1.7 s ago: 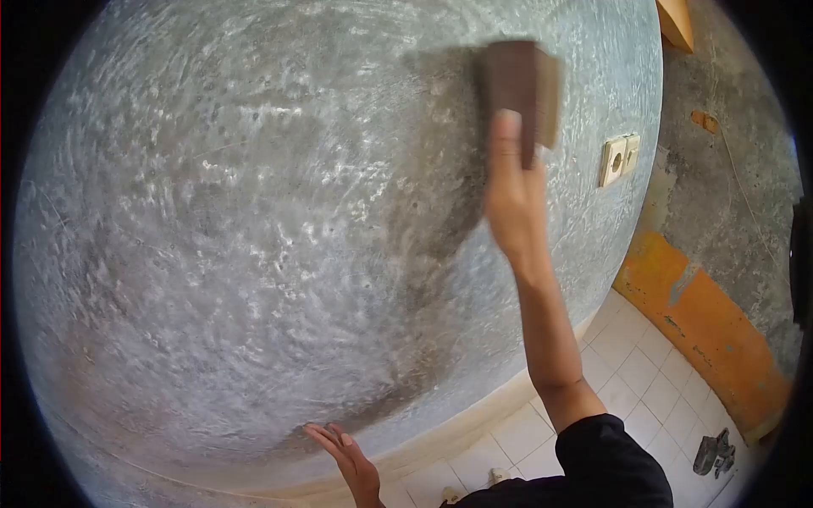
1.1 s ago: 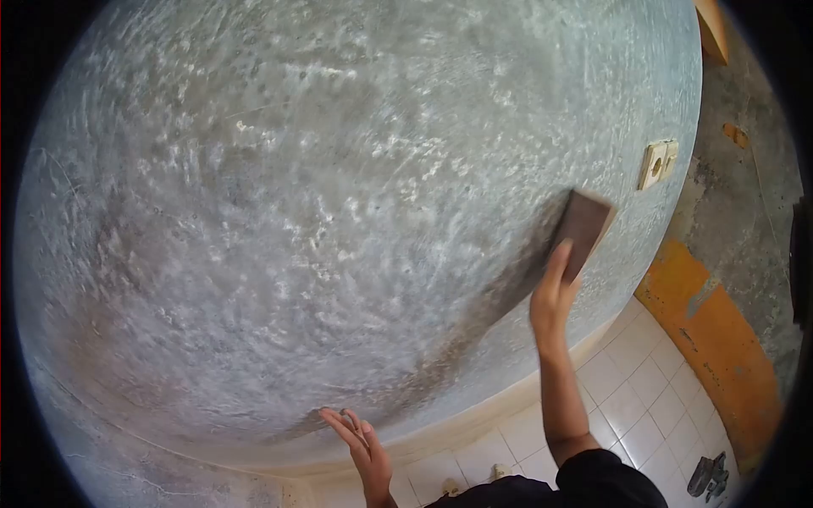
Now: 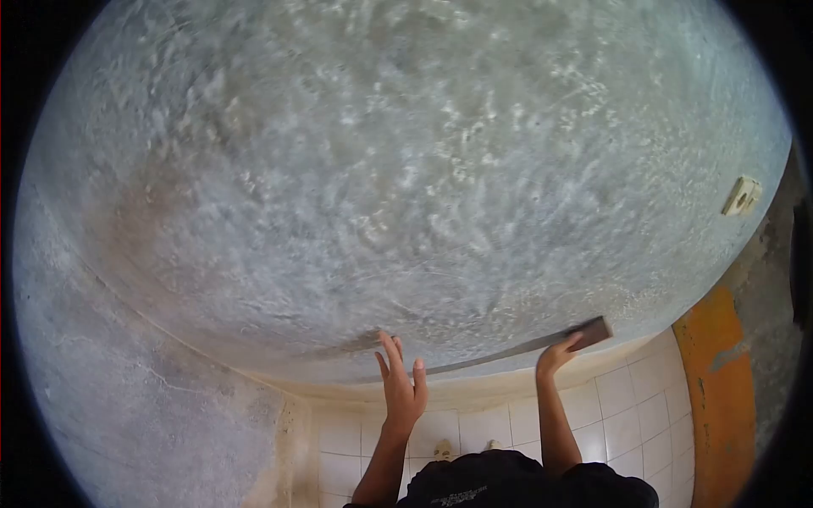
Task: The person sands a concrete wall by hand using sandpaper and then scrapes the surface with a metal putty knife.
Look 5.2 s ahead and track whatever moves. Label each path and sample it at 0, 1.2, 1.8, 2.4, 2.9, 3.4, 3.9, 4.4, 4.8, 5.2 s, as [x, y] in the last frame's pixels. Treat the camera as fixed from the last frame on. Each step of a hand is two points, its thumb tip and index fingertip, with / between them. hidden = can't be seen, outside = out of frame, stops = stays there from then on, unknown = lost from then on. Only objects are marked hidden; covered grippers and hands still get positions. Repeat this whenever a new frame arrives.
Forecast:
folded brown sandpaper sheet: [588, 334] [572, 351] [520, 364] [492, 350] [420, 337] [355, 363] [379, 375] [367, 368] [394, 367] [393, 377]
left hand: [420, 362]/[383, 337] [344, 387]/[327, 373] [352, 378]/[323, 364] [445, 402]/[448, 405] [458, 352]/[407, 340] [357, 350]/[362, 346] [381, 368]/[376, 367] [372, 365]/[354, 367] [412, 360]/[386, 357] [398, 370]/[382, 373]
right hand: [575, 333]/[577, 332] [590, 337]/[585, 328] [517, 365]/[509, 362] [466, 366]/[480, 343] [437, 363]/[423, 350] [534, 346]/[531, 332] [580, 307]/[575, 298] [581, 313]/[570, 314] [579, 313]/[568, 312] [576, 312]/[565, 309]

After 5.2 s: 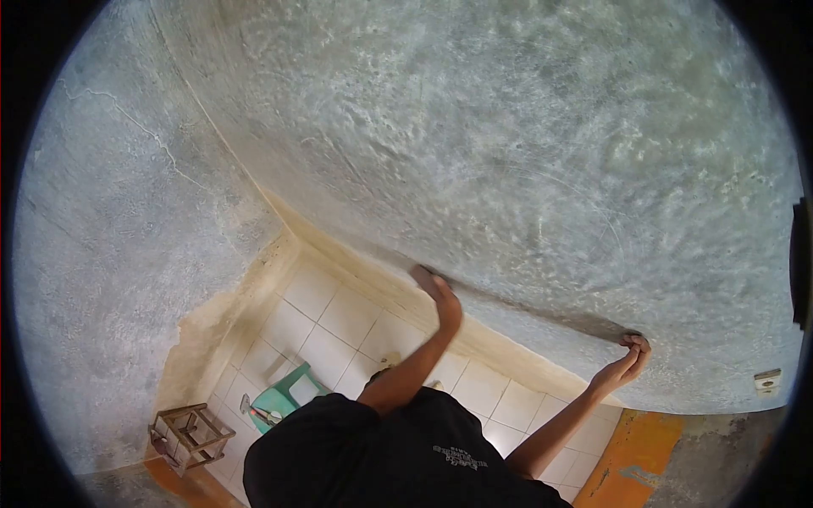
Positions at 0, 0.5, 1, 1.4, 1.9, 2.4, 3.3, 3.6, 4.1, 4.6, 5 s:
folded brown sandpaper sheet: [427, 279] [382, 242] [355, 221] [336, 176] [388, 179] [442, 226] [376, 137] [419, 157] [495, 189] [521, 310] [596, 294]
left hand: [438, 277]/[416, 269] [396, 239]/[371, 230] [368, 214]/[356, 209] [356, 182]/[350, 165] [426, 203]/[391, 161] [473, 261]/[461, 219] [430, 158]/[389, 113] [472, 179]/[428, 133] [527, 223]/[499, 171] [538, 333]/[532, 307] [612, 325]/[606, 286]
right hand: [638, 347]/[632, 338] [638, 348]/[632, 336] [610, 336]/[631, 328] unknown

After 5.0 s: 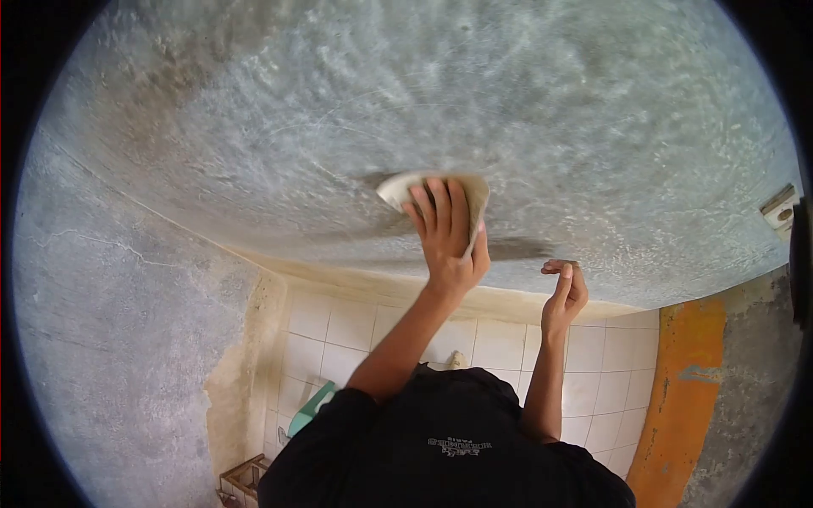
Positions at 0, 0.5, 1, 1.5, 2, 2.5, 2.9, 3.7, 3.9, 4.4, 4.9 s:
folded brown sandpaper sheet: [437, 197] [466, 189] [497, 195] [468, 173] [464, 198] [465, 204] [411, 261] [439, 282] [442, 282] [452, 282] [453, 283]
left hand: [481, 221]/[449, 183] [506, 214]/[477, 175] [512, 217]/[501, 181] [500, 197]/[483, 160] [504, 213]/[467, 179] [510, 220]/[468, 185] [432, 255]/[417, 243] [436, 274]/[439, 281] [439, 278]/[443, 283] [450, 276]/[449, 276] [447, 276]/[453, 281]
right hand: [569, 264]/[552, 265] [572, 268]/[564, 265] [569, 268]/[561, 265] [569, 270]/[562, 267] [568, 281]/[565, 274] [585, 275]/[610, 256] unknown

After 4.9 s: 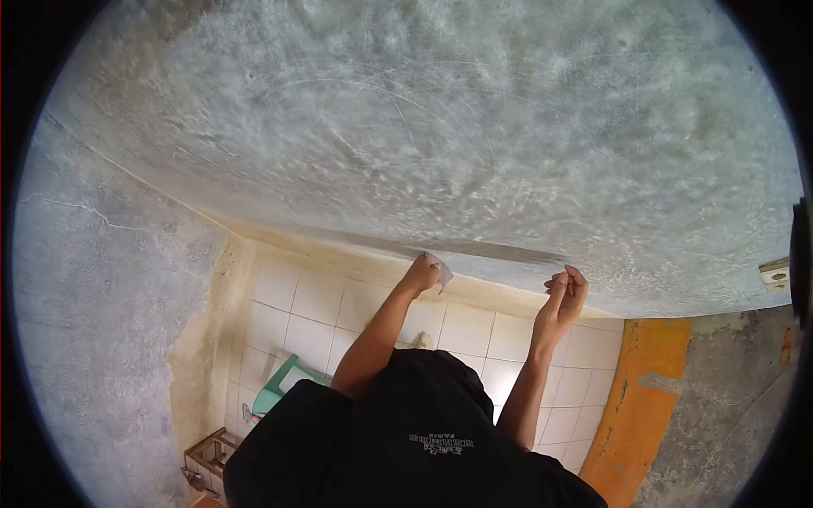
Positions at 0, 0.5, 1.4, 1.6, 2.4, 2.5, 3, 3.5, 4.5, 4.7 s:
folded brown sandpaper sheet: [442, 272] [447, 272] [466, 270] [462, 269] [462, 270] [470, 268] [466, 268] stops
left hand: [436, 264]/[441, 270] [443, 266]/[448, 268] [453, 257]/[459, 262] [451, 258]/[454, 262] [452, 256]/[458, 259] [454, 254]/[460, 258] [452, 256]/[457, 260] stops
right hand: [564, 276]/[565, 268] [556, 267]/[557, 259] [558, 261]/[560, 258] [555, 262]/[558, 258] [556, 262]/[559, 258] [556, 262]/[559, 258] [554, 262]/[557, 259] [555, 262]/[558, 259] [557, 266]/[558, 259] [569, 272]/[572, 263]

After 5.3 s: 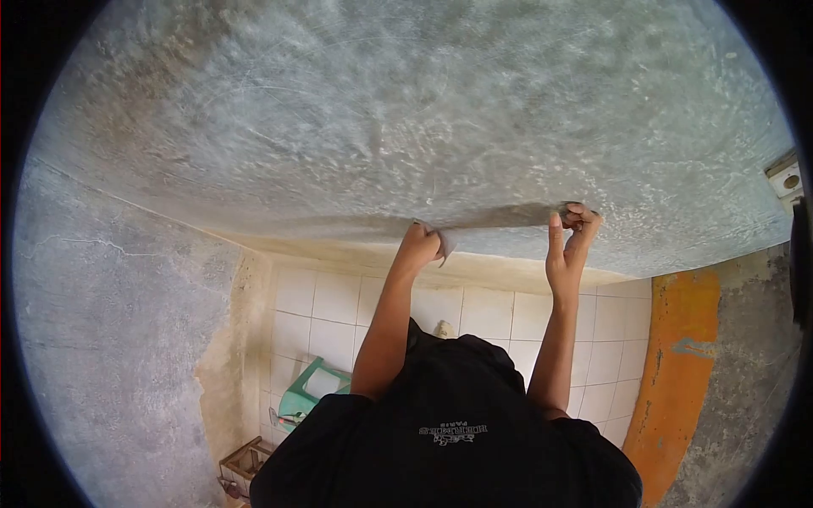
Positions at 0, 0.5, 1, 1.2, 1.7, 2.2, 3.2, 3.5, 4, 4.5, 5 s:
folded brown sandpaper sheet: [442, 246] [465, 239] [468, 240] [466, 238] [469, 238] [463, 236] [475, 235] [469, 235] [464, 235] [469, 237] [470, 240]
left hand: [436, 234]/[440, 237] [451, 227]/[454, 231] [447, 225]/[450, 229] [443, 224]/[446, 228] [441, 226]/[446, 230] [429, 228]/[436, 229] [436, 230]/[445, 228] [434, 229]/[444, 227] [429, 228]/[438, 227] [441, 223]/[446, 226] [444, 226]/[448, 230]
right hand: [554, 219]/[567, 208] [574, 223]/[572, 208] [573, 222]/[572, 207] [573, 223]/[571, 208] [571, 223]/[571, 207] [571, 224]/[572, 208] [566, 227]/[568, 209] stops

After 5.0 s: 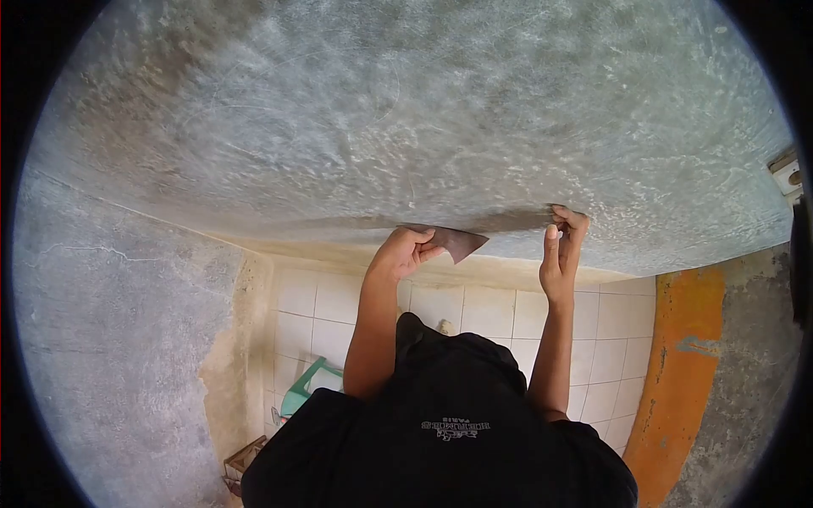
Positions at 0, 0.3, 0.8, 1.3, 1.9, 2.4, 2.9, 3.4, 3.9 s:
folded brown sandpaper sheet: [457, 243] [458, 240] [461, 243] [459, 246] [437, 247] [399, 242] [376, 241] [362, 230] [368, 236]
left hand: [430, 229]/[435, 233] [430, 226]/[435, 228] [433, 227]/[437, 228] [439, 232]/[442, 233] [427, 237]/[431, 234] [423, 242]/[421, 242] [400, 237]/[406, 241] [377, 228]/[384, 222] [389, 233]/[393, 222]
right hand: [550, 228]/[555, 210] [550, 226]/[555, 208] [549, 225]/[556, 208] [552, 227]/[556, 209] [553, 228]/[554, 211] [549, 229]/[545, 218] [547, 228]/[542, 218] [546, 228]/[541, 218] [540, 230]/[535, 222]

